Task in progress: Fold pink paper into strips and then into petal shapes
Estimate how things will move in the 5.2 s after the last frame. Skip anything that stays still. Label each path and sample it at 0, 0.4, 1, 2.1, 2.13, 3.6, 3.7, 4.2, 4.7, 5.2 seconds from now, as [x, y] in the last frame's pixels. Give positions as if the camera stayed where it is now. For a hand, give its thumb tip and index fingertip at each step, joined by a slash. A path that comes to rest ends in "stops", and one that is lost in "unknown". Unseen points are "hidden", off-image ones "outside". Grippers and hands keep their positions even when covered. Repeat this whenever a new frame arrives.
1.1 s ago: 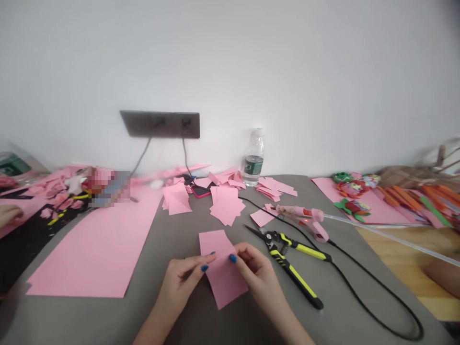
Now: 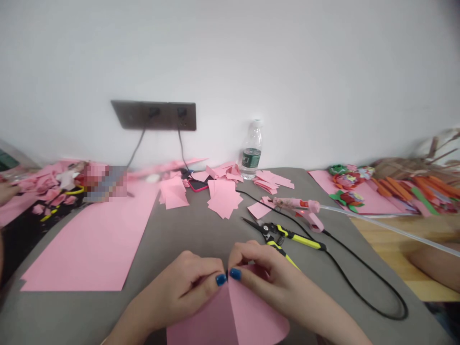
pink paper piece: [256, 314] [253, 286] [223, 254] [222, 266] [222, 266] [225, 268] [221, 265] [219, 262] [219, 258] [223, 241]
pink paper piece: [203, 321] [190, 306] [198, 232] stops
left hand: [224, 271]/[203, 290] [211, 289]/[197, 285] [191, 230]/[190, 212] [213, 256]/[225, 251] [211, 255]/[224, 251] [221, 271]/[220, 277] [219, 260]/[219, 265] [213, 247]/[218, 249] [210, 244]/[215, 248] [213, 228]/[216, 236]
right hand: [230, 264]/[233, 280] [252, 248]/[261, 260] [233, 242]/[231, 250] [233, 241]/[229, 237] [234, 240]/[231, 236] [221, 245]/[219, 240] [222, 245]/[220, 239] [220, 250]/[226, 262] [220, 255]/[223, 259] [223, 230]/[228, 239]

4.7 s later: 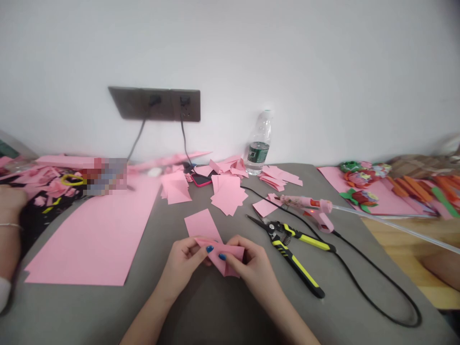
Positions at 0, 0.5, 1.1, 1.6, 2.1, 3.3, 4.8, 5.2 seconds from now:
pink paper piece: [223, 258] [227, 241] [221, 196] [223, 197] [224, 198] stops
left hand: [213, 243]/[218, 246] [217, 227]/[219, 235] [212, 183]/[214, 195] [210, 186]/[214, 191] [213, 193]/[212, 192] [212, 194]/[213, 190] [211, 193]/[211, 188] [208, 194]/[209, 190]
right hand: [223, 254]/[227, 259] [227, 229]/[232, 238] [226, 188]/[227, 197] [223, 192]/[223, 198] [226, 193]/[223, 197] [226, 194]/[226, 205] [227, 193]/[226, 206] [225, 195]/[222, 196]

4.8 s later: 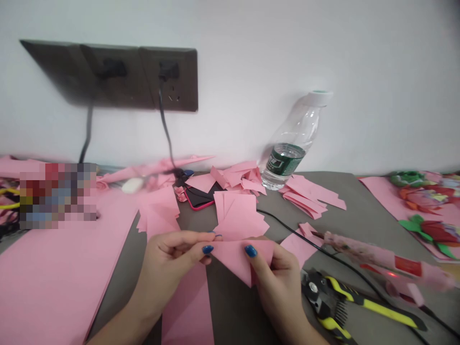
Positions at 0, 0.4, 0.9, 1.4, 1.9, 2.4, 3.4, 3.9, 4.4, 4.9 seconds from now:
left hand: [213, 242]/[215, 235] [208, 240]/[209, 234] [214, 248]/[217, 238] [214, 251]/[216, 241] [212, 247]/[218, 239] [195, 224]/[209, 226] [217, 249]/[219, 247] [215, 245]/[220, 247] [198, 242]/[196, 274] [219, 252]/[203, 279]
right hand: [242, 242]/[240, 263] [238, 246]/[234, 249] [239, 246]/[236, 254] [239, 247]/[236, 252] [242, 245]/[238, 251] [246, 240]/[241, 250] [241, 244]/[237, 254] [242, 243]/[237, 253] [238, 243]/[235, 254] [239, 245]/[234, 255]

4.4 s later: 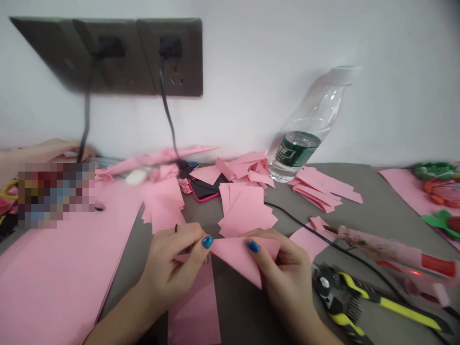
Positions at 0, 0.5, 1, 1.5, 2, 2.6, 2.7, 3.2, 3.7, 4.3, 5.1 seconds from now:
pink paper piece: [244, 257] [242, 253] [241, 263] [238, 270] [233, 290] [235, 301] [235, 294] [237, 300] [239, 290] [235, 328] [247, 274]
left hand: [204, 234]/[202, 266] [225, 244]/[209, 271] [216, 238]/[198, 269] [216, 241]/[194, 268] [221, 252]/[193, 271] [211, 237]/[189, 263] [214, 237]/[194, 266] [232, 251]/[206, 275] [225, 243]/[201, 264] [236, 269]/[205, 282] [219, 251]/[200, 276]
right hand: [245, 236]/[242, 247] [246, 237]/[241, 248] [242, 241]/[240, 253] [240, 246]/[237, 257] [229, 257]/[240, 277] [230, 262]/[247, 283] [230, 260]/[247, 282] [231, 257]/[248, 278] [236, 250]/[252, 269] [233, 258]/[251, 278] [261, 220]/[267, 243]

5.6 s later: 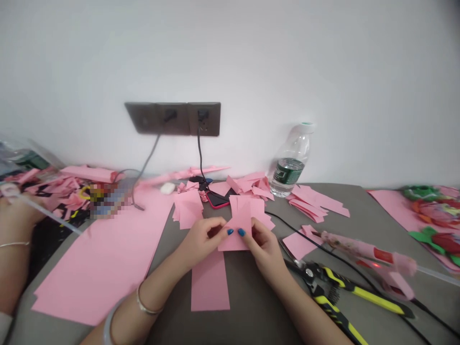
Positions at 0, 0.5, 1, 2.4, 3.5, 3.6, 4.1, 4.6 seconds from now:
pink paper piece: [236, 233] [236, 231] [236, 232] [244, 236] [247, 237] [247, 237] [248, 236] [236, 253]
left hand: [230, 227]/[218, 238] [235, 238]/[221, 245] [237, 229]/[228, 242] [235, 233]/[234, 249] [232, 230]/[238, 237] [233, 233]/[239, 230] [231, 228]/[238, 233] [224, 223]/[218, 239]
right hand: [239, 228]/[242, 236] [238, 224]/[239, 233] [241, 222]/[241, 232] [246, 226]/[244, 238] [248, 226]/[249, 241] [249, 226]/[249, 240] [250, 224]/[250, 241] [239, 233]/[250, 251]

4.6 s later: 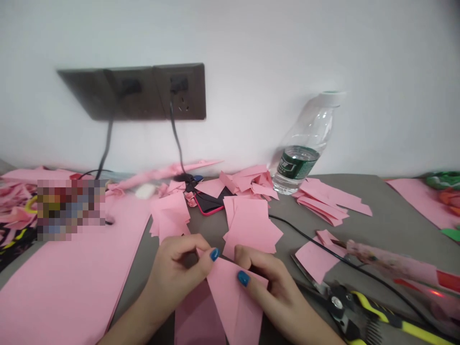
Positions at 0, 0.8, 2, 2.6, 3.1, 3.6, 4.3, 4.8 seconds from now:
pink paper piece: [234, 297] [227, 286] [230, 278] [233, 289] [236, 284] [248, 330] [249, 284] [242, 261]
left hand: [214, 246]/[206, 273] [211, 236]/[196, 263] [219, 244]/[205, 271] [226, 251]/[211, 282] [225, 253]/[204, 281] [243, 283]/[215, 304] [231, 264]/[220, 284] [231, 260]/[218, 275]
right hand: [238, 263]/[255, 287] [237, 263]/[255, 288] [242, 258]/[255, 283] [241, 261]/[256, 285] [245, 260]/[262, 284] [242, 268]/[257, 294] [261, 238]/[264, 267] [253, 245]/[251, 259]

